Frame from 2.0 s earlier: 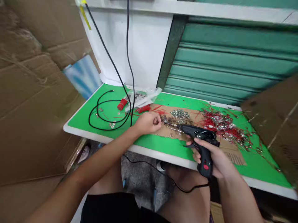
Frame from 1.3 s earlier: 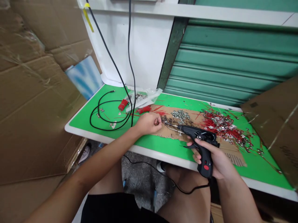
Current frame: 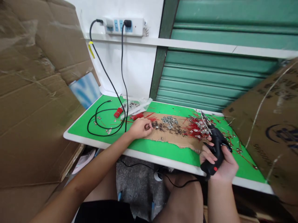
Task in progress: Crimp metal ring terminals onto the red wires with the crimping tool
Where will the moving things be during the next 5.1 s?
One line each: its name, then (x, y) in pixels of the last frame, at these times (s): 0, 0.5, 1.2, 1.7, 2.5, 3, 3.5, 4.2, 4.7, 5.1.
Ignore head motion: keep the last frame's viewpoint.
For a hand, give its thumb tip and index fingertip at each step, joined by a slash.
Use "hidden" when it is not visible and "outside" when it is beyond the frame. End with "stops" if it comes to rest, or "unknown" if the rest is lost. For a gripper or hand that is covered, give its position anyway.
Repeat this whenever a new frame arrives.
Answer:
black pistol-grip soldering tool: (217, 143) (224, 145) (222, 144) (219, 142) (217, 143) (215, 143) (213, 141) stops
left hand: (152, 129)/(150, 130) (188, 136)/(187, 137) (176, 123)/(174, 122) (176, 122)/(172, 122) (177, 119)/(175, 119) (156, 125)/(156, 127) (155, 123)/(155, 123) (156, 124)/(157, 122) (157, 125)/(157, 126) (158, 129)/(159, 129)
right hand: (220, 145)/(215, 138) (228, 149)/(223, 141) (223, 147)/(218, 140) (221, 145)/(216, 139) (219, 145)/(213, 138) (217, 145)/(212, 137) (216, 144)/(209, 136) (214, 144)/(208, 136) stops

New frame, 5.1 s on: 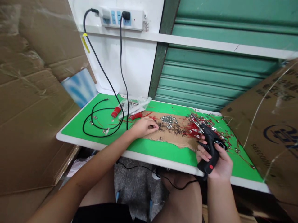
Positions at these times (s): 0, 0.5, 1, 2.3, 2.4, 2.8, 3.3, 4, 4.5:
black pistol-grip soldering tool: (212, 142) (211, 141) (211, 141) (187, 141) stops
left hand: (157, 129)/(158, 130) (153, 120)/(153, 116) (150, 118)/(151, 120) (147, 130)/(146, 129) stops
right hand: (213, 145)/(207, 137) (213, 145)/(207, 136) (212, 144)/(205, 136) (180, 141)/(178, 141) stops

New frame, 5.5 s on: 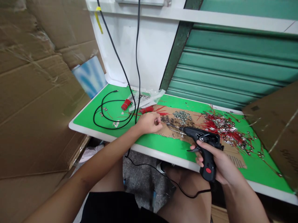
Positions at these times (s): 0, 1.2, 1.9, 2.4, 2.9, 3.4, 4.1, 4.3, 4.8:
black pistol-grip soldering tool: (204, 142) (205, 142) (205, 142) (205, 143) (212, 143) (230, 144) (233, 146) (235, 145) (239, 147)
right hand: (194, 140)/(192, 148) (194, 141)/(190, 146) (194, 140)/(189, 145) (194, 141)/(189, 146) (205, 141)/(199, 139) (230, 145)/(219, 137) (237, 149)/(228, 140) (237, 149)/(227, 139) (244, 152)/(230, 139)

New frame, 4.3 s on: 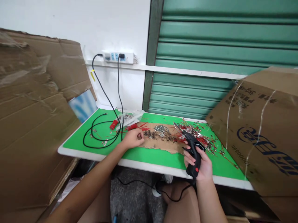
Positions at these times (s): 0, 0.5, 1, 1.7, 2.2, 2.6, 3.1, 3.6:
black pistol-grip soldering tool: (194, 146) (196, 146) (201, 147) (196, 145) (195, 145) (183, 139) (173, 130) (172, 134)
left hand: (142, 139)/(142, 139) (142, 139)/(142, 138) (158, 141)/(160, 141) (144, 135)/(148, 132) (161, 143)/(164, 144) (184, 169)/(179, 153) (167, 145)/(164, 142) (167, 144)/(164, 141)
right hand: (194, 148)/(189, 142) (198, 149)/(191, 141) (202, 150)/(198, 142) (196, 149)/(193, 140) (198, 148)/(193, 141) (183, 139)/(179, 136) (170, 147)/(172, 146) (186, 157)/(190, 154)

